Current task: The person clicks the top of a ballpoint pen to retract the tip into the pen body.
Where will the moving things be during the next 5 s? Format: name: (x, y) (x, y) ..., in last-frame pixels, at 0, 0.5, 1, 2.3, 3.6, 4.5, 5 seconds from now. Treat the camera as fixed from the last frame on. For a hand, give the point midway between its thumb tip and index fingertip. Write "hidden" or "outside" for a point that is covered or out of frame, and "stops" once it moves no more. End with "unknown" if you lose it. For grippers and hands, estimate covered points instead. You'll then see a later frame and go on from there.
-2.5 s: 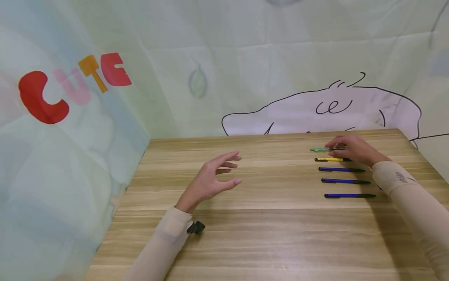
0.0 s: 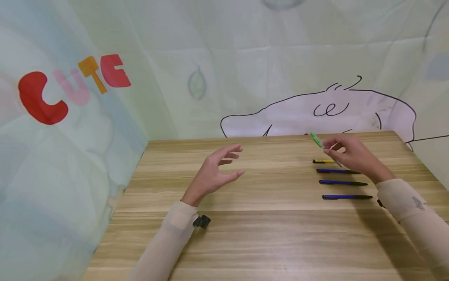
green pen: (326, 149) (319, 151) (310, 156) (290, 156) (282, 158) (282, 157) (285, 159)
left hand: (235, 159) (238, 156) (244, 153) (267, 150) (276, 150) (276, 150) (271, 151)
right hand: (313, 149) (306, 151) (296, 153) (280, 153) (270, 154) stops

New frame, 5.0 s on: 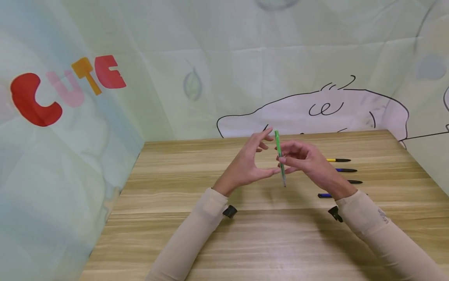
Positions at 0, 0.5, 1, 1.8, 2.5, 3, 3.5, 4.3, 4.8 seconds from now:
green pen: (281, 158) (290, 161) (305, 155) (322, 147) (324, 146) (324, 143) (323, 144) (321, 152) (316, 153)
left hand: (267, 150) (257, 153) (243, 155) (229, 160) (221, 163) (218, 163) stops
right hand: (269, 155) (278, 156) (293, 153) (309, 142) (312, 142) (312, 141) (314, 143) (311, 152) (313, 151)

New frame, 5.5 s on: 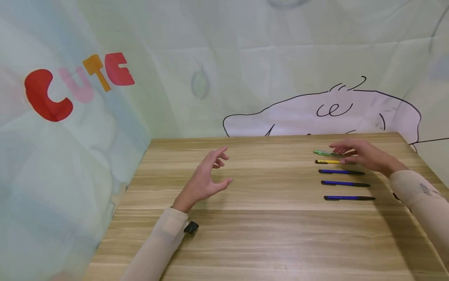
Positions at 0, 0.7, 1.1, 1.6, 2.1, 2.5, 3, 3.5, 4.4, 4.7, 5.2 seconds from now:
yellow and black pen: (336, 162) (336, 161) (336, 160) (335, 156) (333, 155) (328, 154) (320, 155) (310, 156) (293, 157) (291, 159) (289, 161)
left hand: (222, 164) (222, 164) (223, 163) (227, 161) (231, 158) (236, 156) (242, 155) (248, 154) (264, 153) (270, 154) (278, 155)
right hand: (324, 154) (324, 162) (325, 161) (325, 158) (322, 156) (318, 157) (308, 157) (299, 158) (282, 158) (280, 159) (277, 162)

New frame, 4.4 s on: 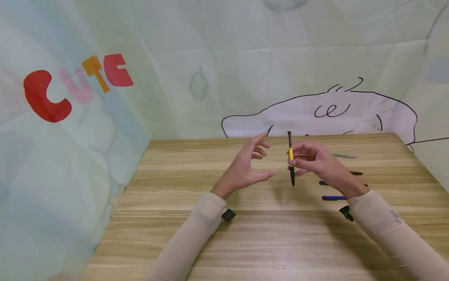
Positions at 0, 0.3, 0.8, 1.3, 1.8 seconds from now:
yellow and black pen: (291, 158) (289, 159) (287, 161) (284, 163) (282, 162)
left hand: (263, 154) (268, 154) (276, 156) stops
right hand: (280, 158) (278, 160) (276, 162) (273, 162) (272, 161)

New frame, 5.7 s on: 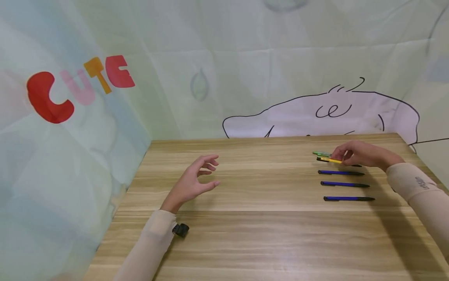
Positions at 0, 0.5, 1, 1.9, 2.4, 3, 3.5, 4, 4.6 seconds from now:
blue and black pen: (341, 173) (341, 173) (341, 173) (341, 173) (340, 173) (339, 164) (331, 159) (319, 158) (306, 154)
left hand: (211, 169) (212, 169) (211, 169) (212, 169) (212, 169) (218, 167) (226, 163) (238, 158) (251, 152)
right hand: (325, 163) (326, 164) (328, 161) (327, 173) (328, 172) (326, 162) (320, 159) (308, 160) (296, 155)

